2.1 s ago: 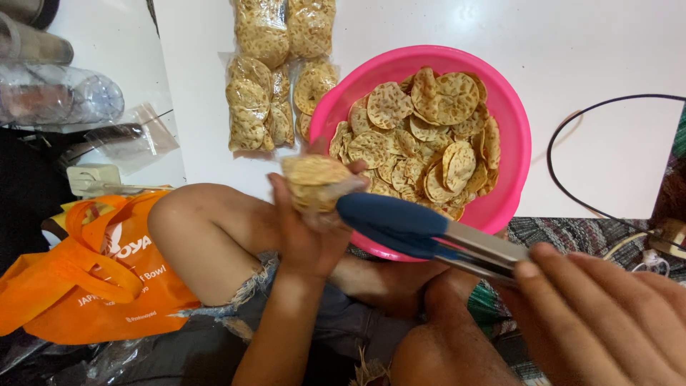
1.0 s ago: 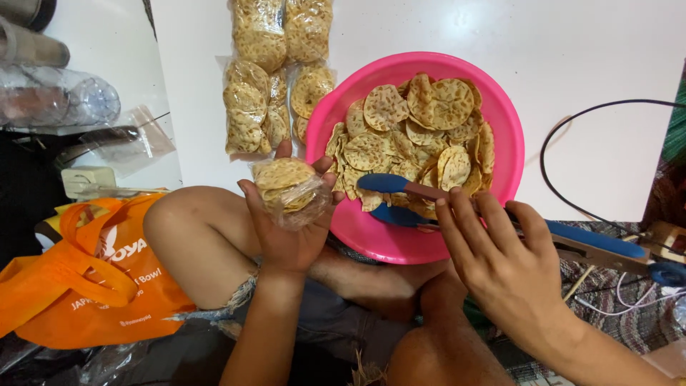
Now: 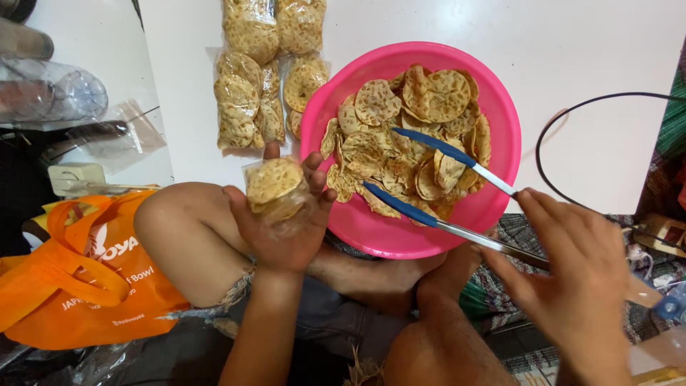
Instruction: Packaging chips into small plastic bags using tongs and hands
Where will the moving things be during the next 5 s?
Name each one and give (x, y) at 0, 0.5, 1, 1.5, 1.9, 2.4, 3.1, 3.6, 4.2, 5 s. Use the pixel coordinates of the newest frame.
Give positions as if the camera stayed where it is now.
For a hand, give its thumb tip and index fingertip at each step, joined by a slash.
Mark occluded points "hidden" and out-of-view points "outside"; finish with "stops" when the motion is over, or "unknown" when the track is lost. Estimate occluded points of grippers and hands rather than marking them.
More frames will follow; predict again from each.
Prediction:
blue-tipped metal tongs: (514, 223) (463, 180) (450, 174) (450, 174) (450, 174) (450, 174) (450, 174) (450, 174) (488, 251) (482, 243)
small clear plastic bag of chips: (277, 193) (281, 217) (339, 215) (366, 223) (371, 227) (384, 233) (380, 247) (348, 256) (302, 217) (323, 219)
left hand: (228, 189)/(274, 145) (224, 228)/(278, 159) (305, 215)/(340, 157) (317, 239)/(308, 191) (356, 257)/(357, 227) (376, 250)/(368, 244) (317, 231)/(394, 223) (293, 213)/(314, 181) (256, 192)/(272, 153) (263, 189)/(294, 152)
right hand: (483, 251)/(523, 195) (406, 202)/(490, 149) (422, 257)/(402, 221) (399, 253)/(399, 243) (405, 254)/(390, 237) (398, 252)/(400, 243) (419, 286)/(437, 283) (399, 303)/(427, 265) (475, 287)/(494, 230) (489, 243)/(474, 226)

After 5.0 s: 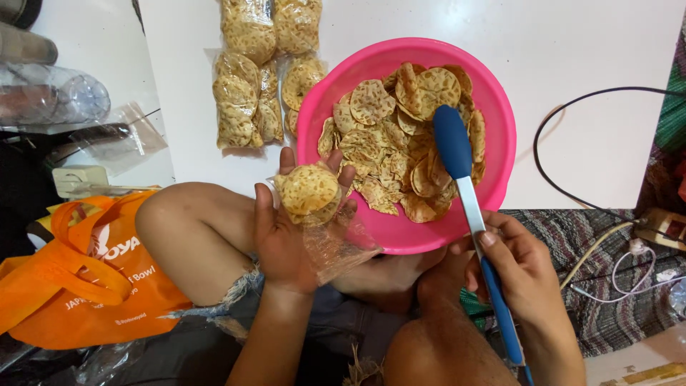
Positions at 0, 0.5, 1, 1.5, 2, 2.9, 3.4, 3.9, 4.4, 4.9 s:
blue-tipped metal tongs: (479, 236) (493, 304) (488, 298) (468, 287) (467, 291) (458, 292) (453, 289) (499, 267) (486, 259) (489, 258)
small clear plastic bag of chips: (319, 214) (289, 169) (288, 150) (307, 143) (309, 142) (301, 139) (305, 134) (262, 150) (288, 167) (289, 167)
large round chip: (437, 91) (390, 173) (356, 192) (334, 168) (336, 168) (329, 159) (326, 156) (288, 169) (311, 188) (311, 188)
left hand: (259, 185)/(290, 148) (204, 160)/(243, 116) (198, 142)/(232, 85) (242, 143)/(280, 88) (265, 146)/(280, 91) (239, 140)/(260, 93) (239, 138)/(268, 88) (198, 160)/(239, 100) (230, 173)/(259, 122) (234, 175)/(257, 124)
right hand: (487, 236)/(471, 219) (513, 317)/(484, 288) (511, 310)/(477, 285) (480, 291)/(447, 271) (485, 300)/(457, 290) (476, 301)/(445, 280) (469, 300)/(438, 271) (523, 267)/(478, 263) (503, 233)/(455, 245) (496, 222)/(442, 231)

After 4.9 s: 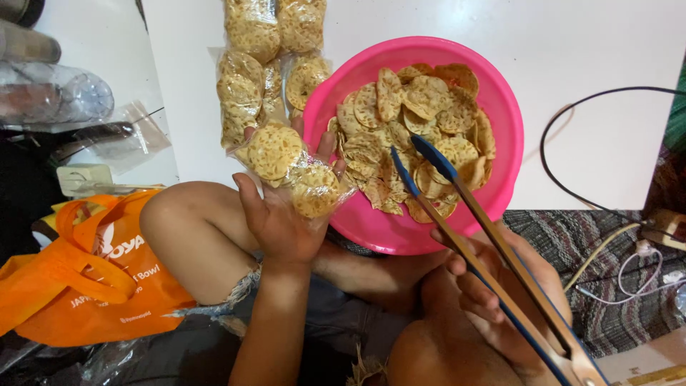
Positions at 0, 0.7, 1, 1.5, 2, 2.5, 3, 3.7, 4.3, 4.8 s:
blue-tipped metal tongs: (495, 263) (493, 263) (490, 265) (495, 305) (472, 304) (459, 295) (455, 284) (447, 284) stops
small clear plastic bag of chips: (293, 168) (292, 171) (291, 170) (284, 147) (292, 130) (309, 135) (319, 132) (321, 136) (319, 131) (303, 132)
large round chip: (315, 190) (312, 191) (312, 189) (305, 167) (310, 153) (325, 160) hidden hidden hidden hidden
small round chip: hidden hidden hidden (387, 178) (346, 185) (325, 181) hidden hidden hidden hidden
left hand: (238, 176)/(261, 124) (235, 175)/(264, 124) (234, 173)/(270, 122) (218, 149)/(258, 98) (227, 130)/(260, 81) (238, 128)/(268, 74) (292, 136)/(301, 88) (261, 124)/(303, 80) (266, 127)/(307, 83) (247, 132)/(286, 83)
right hand: (502, 226)/(447, 234) (486, 229)/(440, 224) (495, 231)/(447, 233) (507, 325)/(483, 286) (479, 332)/(467, 280) (468, 322)/(452, 274) (466, 314)/(449, 262) (454, 313)/(444, 258) (447, 307)/(438, 255) (461, 297)/(437, 259)

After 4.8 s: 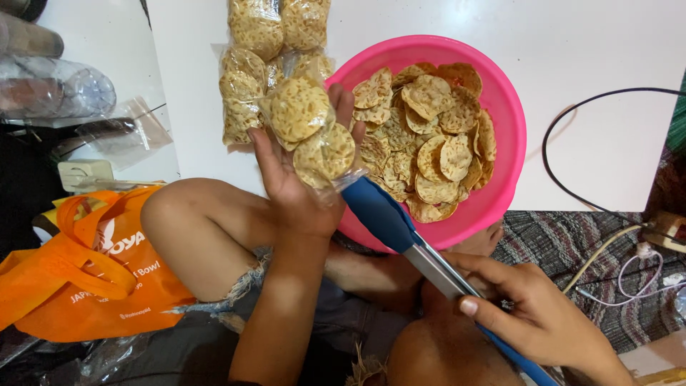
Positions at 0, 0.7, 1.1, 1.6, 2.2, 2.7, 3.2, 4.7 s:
blue-tipped metal tongs: (452, 287) (451, 284) (449, 285) (448, 286) (447, 289) (496, 271) (490, 264) (490, 272)
small clear plastic bag of chips: (312, 133) (314, 137) (314, 136) (310, 134) (306, 130) (274, 141) (287, 156) (286, 155)
left hand: (256, 132)/(296, 84) (254, 134)/(295, 87) (269, 131)/(305, 87) (261, 128)/(297, 87) (260, 130)/(289, 85) (231, 141)/(261, 97) (244, 153)/(278, 113) (245, 151)/(278, 112)
right hand: (468, 302)/(444, 263) (464, 300)/(438, 266) (466, 301)/(438, 268) (467, 304)/(437, 270) (470, 304)/(436, 269) (516, 262)/(470, 256) (500, 242)/(470, 258) (476, 233)/(430, 252)

